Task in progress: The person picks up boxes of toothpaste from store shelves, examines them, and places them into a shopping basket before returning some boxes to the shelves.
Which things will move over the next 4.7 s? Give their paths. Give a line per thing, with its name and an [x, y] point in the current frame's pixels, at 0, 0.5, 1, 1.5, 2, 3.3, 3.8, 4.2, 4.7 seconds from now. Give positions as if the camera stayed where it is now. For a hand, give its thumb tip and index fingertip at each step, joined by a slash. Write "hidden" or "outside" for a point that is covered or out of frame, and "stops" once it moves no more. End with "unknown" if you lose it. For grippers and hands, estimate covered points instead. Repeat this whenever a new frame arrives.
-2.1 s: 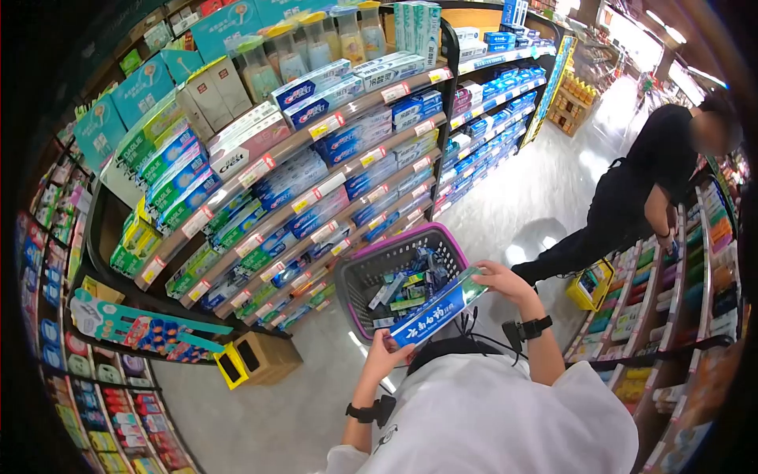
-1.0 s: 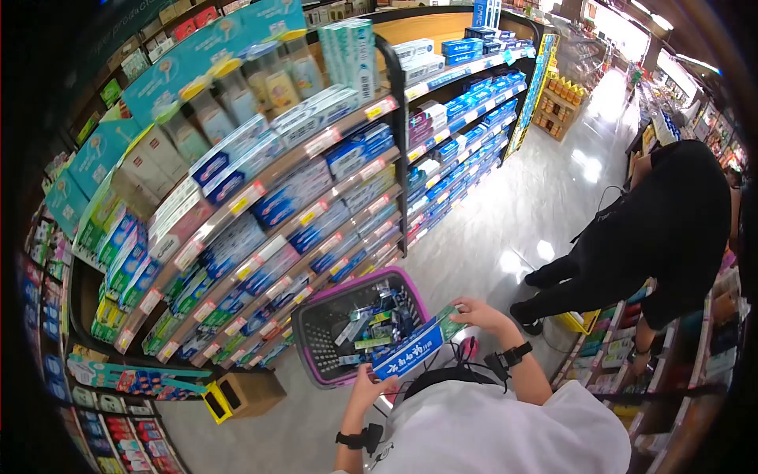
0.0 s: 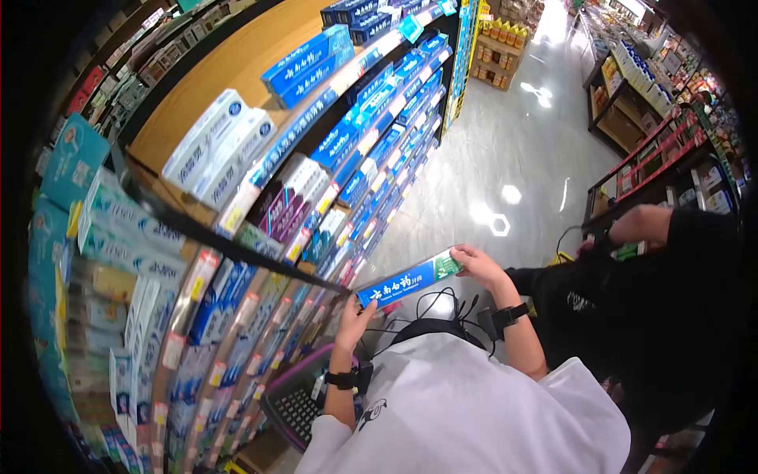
blue and green Yunnan Baiyao toothpaste box: [409, 280] [406, 190] [398, 136] hidden hidden hidden hidden hidden hidden
left hand: [374, 302]/[366, 291] [387, 214]/[372, 204] [390, 159]/[374, 152] [374, 176]/[368, 183] [377, 166]/[368, 173] [405, 301]/[390, 317] [414, 367]/[410, 373] [300, 415]/[285, 429] [324, 471]/outside
right hand: [453, 251]/[449, 253] [438, 166]/[436, 168] [415, 119]/[413, 120] [406, 125]/[401, 124] [406, 131]/[403, 128] [404, 151]/[398, 153] [369, 191]/[368, 195] [328, 238]/[338, 239] [306, 329]/[310, 327]

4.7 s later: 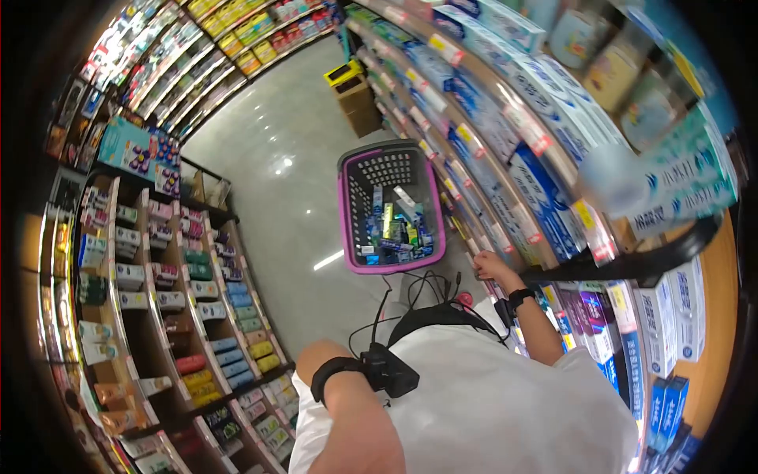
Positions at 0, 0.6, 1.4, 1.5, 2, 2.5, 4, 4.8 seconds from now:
left hand: outside [97, 330]/[71, 318] [110, 225]/[80, 215] [124, 212]/[94, 203] [176, 165]/[169, 160] [295, 182]/[303, 178] [364, 239]/[364, 238] [357, 220]/[362, 218]
right hand: [475, 261]/[475, 264] [424, 249]/[422, 252] [423, 230]/[421, 230] [428, 238]/[427, 237] [383, 304]/[385, 303] [365, 300]/[366, 300] [366, 247]/[372, 253] [377, 247]/[383, 257]

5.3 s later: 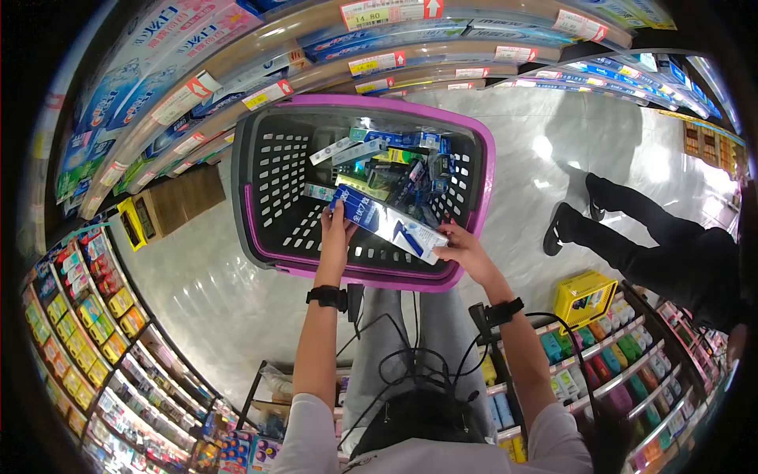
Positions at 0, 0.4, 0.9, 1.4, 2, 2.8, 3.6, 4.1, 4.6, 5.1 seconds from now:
blue and white Crest toothpaste box: [388, 224] [391, 237] outside hidden hidden outside outside outside outside outside
left hand: [338, 204]/[335, 206] [326, 215]/[319, 209] outside unknown
right hand: [439, 249]/[438, 232] [452, 271]/[447, 246] outside/[639, 456] unknown

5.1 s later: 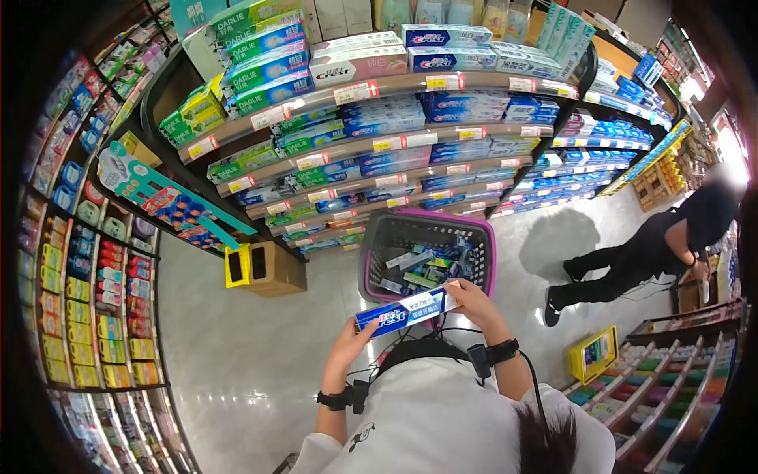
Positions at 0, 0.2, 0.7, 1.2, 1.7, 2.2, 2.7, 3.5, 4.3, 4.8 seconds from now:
blue and white Crest toothpaste box: [409, 310] [418, 274] [414, 230] [398, 192] hidden hidden hidden hidden hidden hidden
left hand: [375, 320]/[369, 322] [396, 286]/[381, 285] [394, 237]/[386, 230] [371, 202]/[367, 198] [371, 199]/[367, 200] [372, 198]/[371, 200] [371, 198]/[367, 203] [341, 281]/[343, 276] [268, 307]/[268, 302] [246, 344]/[247, 338]
right hand: [448, 285]/[444, 287] [454, 249]/[450, 250] [441, 222]/[448, 228] [419, 187]/[424, 189] [416, 184]/[423, 185] [416, 183]/[419, 190] [473, 270]/[464, 274] [493, 266]/[489, 267] [594, 74]/[579, 63] [353, 290]/[358, 282]

